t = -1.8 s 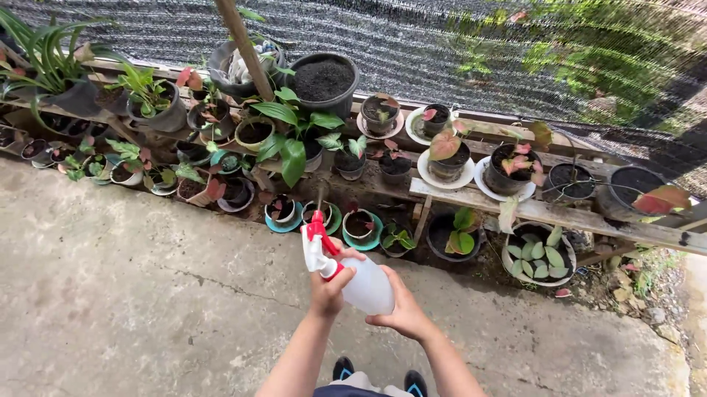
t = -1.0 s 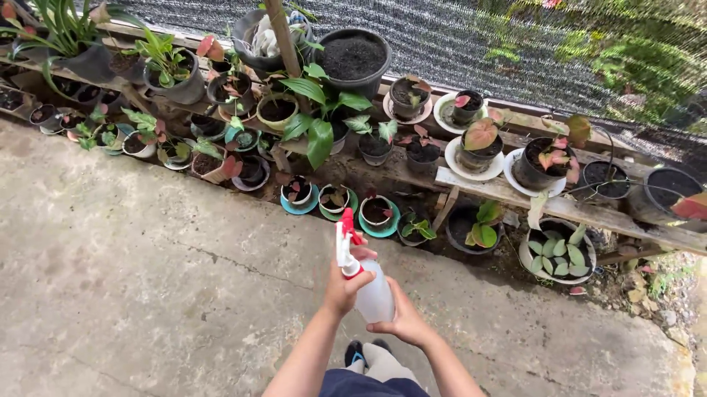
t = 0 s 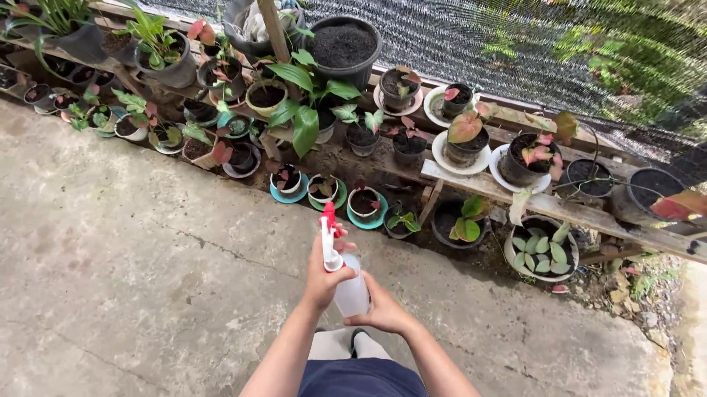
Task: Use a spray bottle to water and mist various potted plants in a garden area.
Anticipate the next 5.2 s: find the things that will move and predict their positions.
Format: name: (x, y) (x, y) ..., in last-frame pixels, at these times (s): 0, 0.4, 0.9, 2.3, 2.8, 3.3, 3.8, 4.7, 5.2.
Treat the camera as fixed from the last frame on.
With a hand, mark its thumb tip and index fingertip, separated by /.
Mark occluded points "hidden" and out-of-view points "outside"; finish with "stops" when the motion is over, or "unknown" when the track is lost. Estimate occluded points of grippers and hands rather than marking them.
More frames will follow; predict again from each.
white spray bottle with red nozzle: (346, 279) (340, 266) (315, 259) (276, 236) (271, 229) (276, 233) (283, 237) (239, 219) (210, 210)
left hand: (355, 271)/(341, 227) (345, 268)/(337, 223) (335, 267)/(321, 225) (265, 239)/(265, 188) (270, 273)/(273, 210) (287, 262)/(283, 220) (294, 271)/(289, 229) (254, 251)/(248, 201) (227, 241)/(222, 192)
right hand: (344, 322)/(352, 271) (336, 309)/(354, 243) (304, 292)/(317, 234) (255, 238)/(292, 202) (248, 221)/(283, 195) (251, 226)/(270, 189) (264, 238)/(279, 188) (207, 211)/(236, 170) (182, 200)/(195, 179)

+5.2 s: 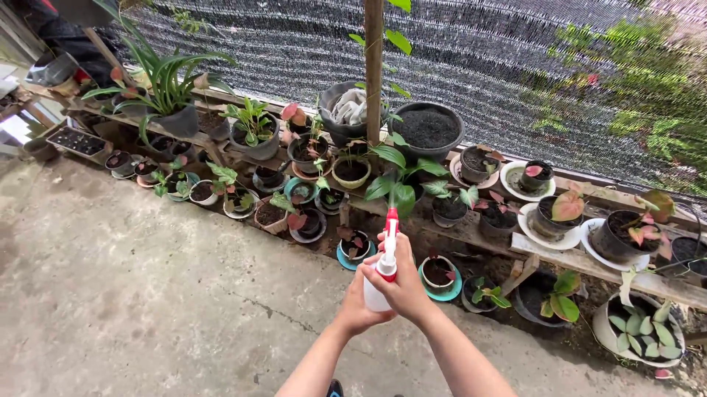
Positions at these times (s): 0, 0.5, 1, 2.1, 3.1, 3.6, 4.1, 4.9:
white spray bottle with red nozzle: (382, 278) (373, 279) (371, 281) (357, 277) (339, 254) (337, 226) (334, 204) (345, 211)
left hand: (397, 311)/(382, 259) (391, 307)/(374, 256) (392, 310)/(374, 256) (385, 314)/(365, 258) (366, 290)/(349, 234) (356, 265)/(341, 215) (357, 238)/(339, 192) (369, 249)/(353, 202)
right hand: (364, 268)/(372, 247) (351, 275)/(364, 239) (348, 278)/(358, 259) (334, 272)/(347, 259) (316, 248)/(337, 212) (316, 214)/(335, 196) (314, 192)/(330, 163) (321, 199)/(338, 170)

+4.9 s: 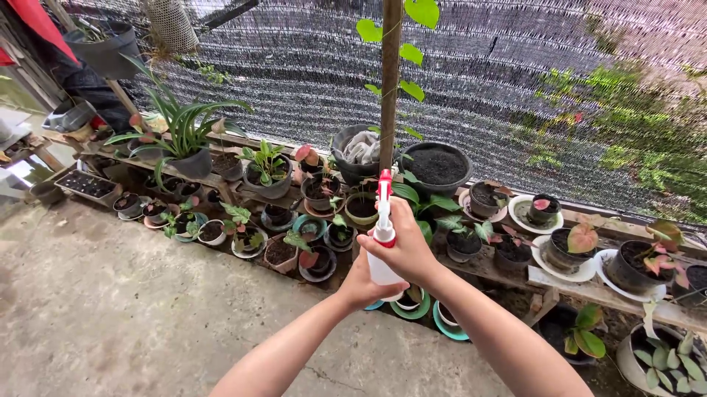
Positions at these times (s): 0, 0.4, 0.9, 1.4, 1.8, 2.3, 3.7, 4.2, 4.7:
white spray bottle with red nozzle: (384, 247) (399, 248) (425, 266) (427, 279) (425, 277) (419, 279) (367, 236) (335, 198) (331, 185)
left hand: (413, 285)/(389, 238) (425, 291)/(402, 240) (453, 309)/(429, 243) (451, 326)/(429, 266) (450, 326)/(426, 267) (448, 322)/(422, 267) (392, 271)/(369, 226) (350, 229)/(338, 182) (345, 223)/(338, 184)
right hand: (361, 236)/(376, 208) (377, 236)/(396, 218) (402, 253)/(421, 232) (407, 263)/(425, 246) (402, 264)/(421, 247) (397, 270)/(414, 243) (346, 228)/(361, 193) (319, 187)/(334, 161) (309, 170)/(333, 148)

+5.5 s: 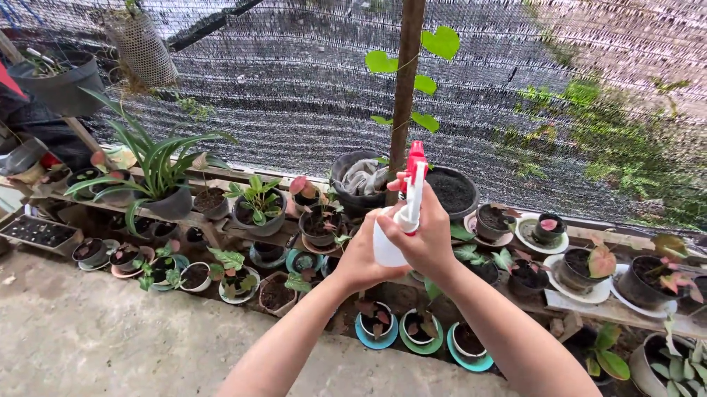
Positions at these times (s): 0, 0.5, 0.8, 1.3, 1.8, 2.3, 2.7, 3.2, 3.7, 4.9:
white spray bottle with red nozzle: (398, 228) (423, 234) (428, 253) (425, 279) (410, 287) (387, 309) (377, 297) (372, 300) (357, 309) (308, 318)
left hand: (418, 271)/(395, 211) (436, 279)/(415, 220) (438, 302)/(419, 243) (438, 325)/(418, 271) (427, 327)/(404, 285) (406, 345)/(381, 312) (397, 330)/(373, 309) (387, 335)/(368, 312) (371, 346)/(352, 319) (315, 362)/(306, 328)
right hand: (381, 216)/(401, 176) (414, 224)/(425, 209) (417, 239)/(435, 213) (416, 260)/(428, 239) (401, 270)/(411, 249) (377, 292)/(383, 274) (366, 279)/(373, 269) (365, 281)/(371, 278) (347, 290)/(356, 278) (294, 300)/(311, 289)

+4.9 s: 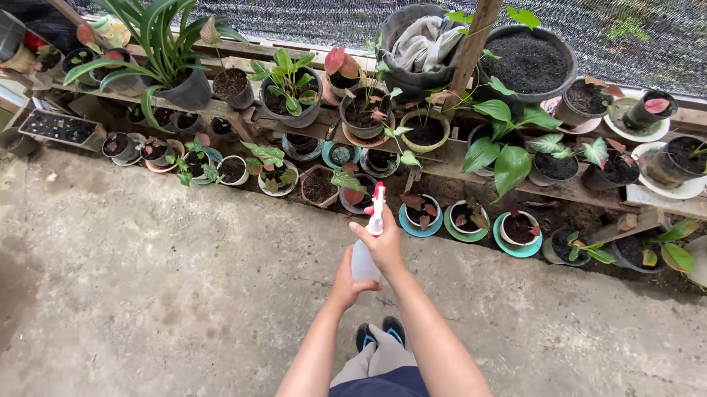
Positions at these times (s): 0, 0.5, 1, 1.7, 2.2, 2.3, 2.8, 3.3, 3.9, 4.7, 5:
white spray bottle with red nozzle: (369, 243) (372, 245) (372, 248) (374, 238) (369, 235) (365, 233) (349, 217) (331, 189) (327, 199) (339, 218) (348, 220)
left hand: (382, 287)/(365, 249) (385, 289)/(369, 249) (385, 290)/(367, 246) (389, 283)/(369, 240) (386, 278)/(366, 238) (381, 277)/(361, 236) (361, 259)/(346, 220) (341, 231)/(331, 194) (333, 242)/(326, 202) (345, 261)/(337, 221) (356, 265)/(347, 226)
right hand: (352, 226)/(368, 210) (362, 227)/(376, 205) (365, 234)/(373, 214) (366, 226)/(377, 195) (358, 223)/(369, 190) (354, 221)/(365, 189) (337, 199)/(351, 177) (326, 169)/(333, 164) (315, 180)/(330, 162) (326, 198)/(344, 177) (333, 201)/(351, 179)

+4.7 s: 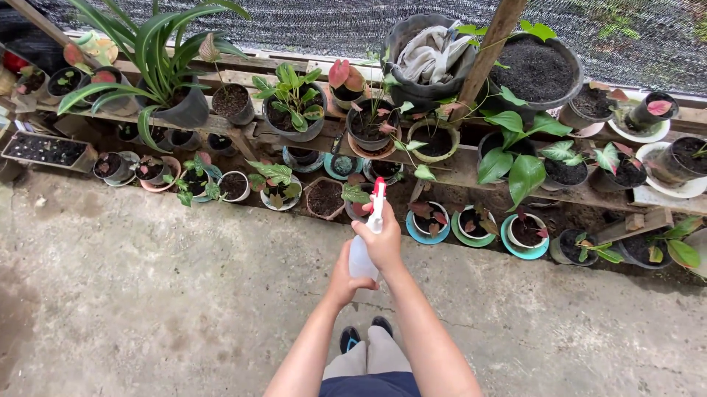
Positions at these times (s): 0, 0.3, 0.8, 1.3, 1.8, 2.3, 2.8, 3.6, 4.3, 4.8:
white spray bottle with red nozzle: (367, 241) (376, 243) (367, 241) (357, 246) (361, 249) (365, 254) (358, 253) (352, 250) (342, 246) (329, 244)
left hand: (377, 286)/(363, 244) (387, 289)/(372, 248) (381, 285)/(363, 241) (370, 289)/(353, 243) (370, 294)/(357, 249) (372, 299)/(363, 254) (365, 299)/(356, 255) (362, 295)/(353, 254) (350, 291)/(343, 253) (337, 287)/(331, 249)
right hand: (355, 223)/(370, 200) (363, 226)/(378, 202) (351, 221)/(366, 196) (345, 224)/(359, 202) (349, 226)/(364, 208) (356, 229)/(370, 220) (346, 230)/(361, 218) (339, 228)/(355, 215) (329, 224)/(347, 208) (316, 221)/(336, 205)

